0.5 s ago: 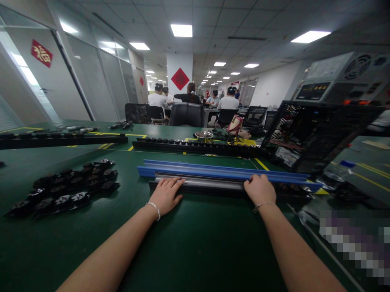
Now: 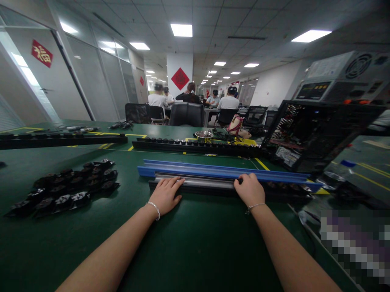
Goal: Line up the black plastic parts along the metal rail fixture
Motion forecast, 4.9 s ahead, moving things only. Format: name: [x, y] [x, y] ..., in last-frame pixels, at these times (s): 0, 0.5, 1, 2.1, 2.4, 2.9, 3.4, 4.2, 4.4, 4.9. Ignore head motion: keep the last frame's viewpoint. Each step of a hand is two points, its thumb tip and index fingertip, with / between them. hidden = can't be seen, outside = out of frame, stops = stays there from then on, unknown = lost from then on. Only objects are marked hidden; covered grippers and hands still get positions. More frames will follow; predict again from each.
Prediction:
small black plastic part: [240, 181] [237, 181] [234, 181] [228, 181] [223, 181] [215, 181] [214, 182] [211, 182] stops
right hand: [237, 179]/[239, 179] [231, 179]/[234, 177] [231, 181]/[231, 178] [220, 183]/[227, 180] [220, 183]/[225, 181] [219, 184]/[219, 180] [219, 183]/[218, 180] [217, 184]/[214, 180] stops

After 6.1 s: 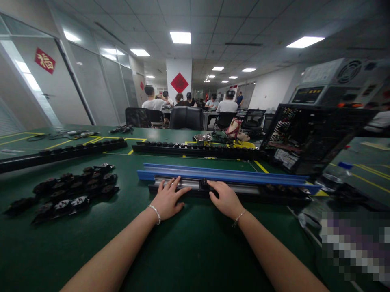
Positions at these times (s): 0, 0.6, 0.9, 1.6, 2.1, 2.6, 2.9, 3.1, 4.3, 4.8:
small black plastic part: [204, 185] [200, 185] [199, 184] [197, 184] [196, 184] [196, 184] [191, 182] [190, 183] [184, 182] [181, 181]
right hand: [211, 192]/[207, 182] [209, 194]/[204, 181] [207, 195]/[202, 182] [209, 194]/[200, 181] [207, 196]/[199, 181] [204, 199]/[199, 183] [204, 200]/[195, 186] [204, 199]/[195, 186] [204, 197]/[198, 188] [204, 197]/[198, 187]

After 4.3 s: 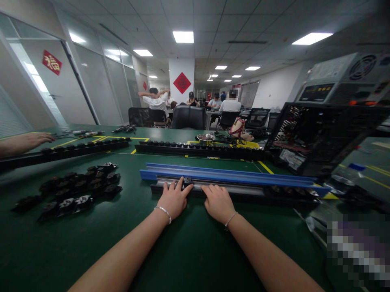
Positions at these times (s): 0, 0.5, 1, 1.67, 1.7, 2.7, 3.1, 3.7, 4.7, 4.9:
small black plastic part: [187, 182] [184, 181] [180, 181] [175, 180] [175, 180] [166, 180] [163, 179] [157, 178] [140, 174] [124, 172]
left hand: [185, 199]/[192, 185] [185, 198]/[191, 183] [184, 196]/[186, 182] [187, 192]/[181, 179] [187, 191]/[181, 179] [177, 187]/[173, 178] [172, 184]/[168, 177] [165, 182]/[164, 177] [148, 176]/[146, 178] [132, 174]/[130, 174]

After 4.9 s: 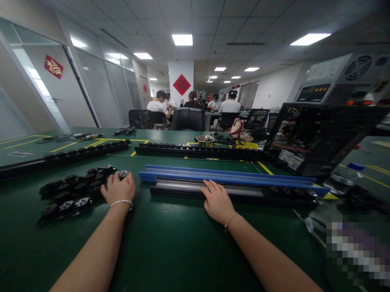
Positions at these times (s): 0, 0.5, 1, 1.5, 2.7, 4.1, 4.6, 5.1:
small black plastic part: [268, 191] [268, 191] [268, 191] hidden hidden [244, 187] [236, 187] [228, 186]
left hand: [131, 176]/[129, 176] [108, 180]/[97, 179] [161, 179]/[158, 166] [179, 194]/[184, 185] stops
right hand: [206, 200]/[200, 190] [207, 200]/[200, 190] [208, 195]/[206, 187] [268, 186]/[276, 190] [260, 190]/[265, 191] [243, 188]/[249, 192] [235, 188]/[242, 190] [226, 188]/[234, 190]

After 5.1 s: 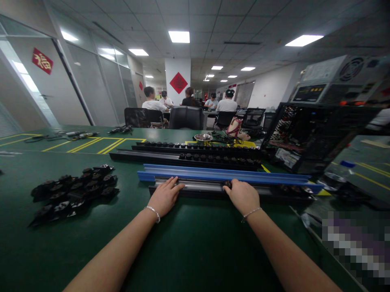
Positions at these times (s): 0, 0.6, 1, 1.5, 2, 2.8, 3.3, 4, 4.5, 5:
small black plastic part: [227, 185] [221, 185] [216, 185] [210, 185] [206, 184] [202, 185] [200, 185] [195, 184] [193, 184] [189, 184]
left hand: [177, 192]/[184, 185] [177, 192]/[184, 185] [177, 192]/[183, 182] [177, 192]/[183, 182] [177, 192]/[183, 182] [177, 192]/[183, 182] [180, 196]/[186, 182] [182, 199]/[189, 185] [182, 200]/[190, 185] [184, 201]/[193, 185]
right hand: [226, 186]/[233, 188] [220, 187]/[225, 188] [218, 187]/[219, 186] [214, 190]/[215, 181] [211, 194]/[211, 180] [208, 198]/[206, 186] [206, 198]/[203, 186] [202, 199]/[199, 185] [199, 200]/[197, 185] [200, 201]/[196, 184]

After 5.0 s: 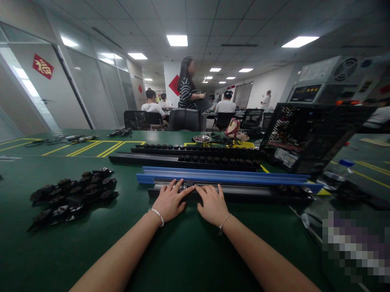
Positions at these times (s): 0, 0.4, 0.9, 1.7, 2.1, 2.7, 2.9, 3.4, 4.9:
small black plastic part: [188, 186] [187, 185] [186, 185] [181, 184] [180, 184] [175, 183] [174, 183] [170, 183] [163, 182]
left hand: [183, 203]/[193, 187] [184, 204]/[193, 186] [184, 202]/[192, 187] [181, 200]/[186, 187] [182, 200]/[186, 186] [182, 194]/[182, 185] [181, 192]/[180, 185] [179, 192]/[178, 183] [170, 187]/[169, 181]
right hand: [199, 203]/[195, 186] [201, 202]/[195, 188] [200, 202]/[194, 189] [202, 197]/[202, 191] stops

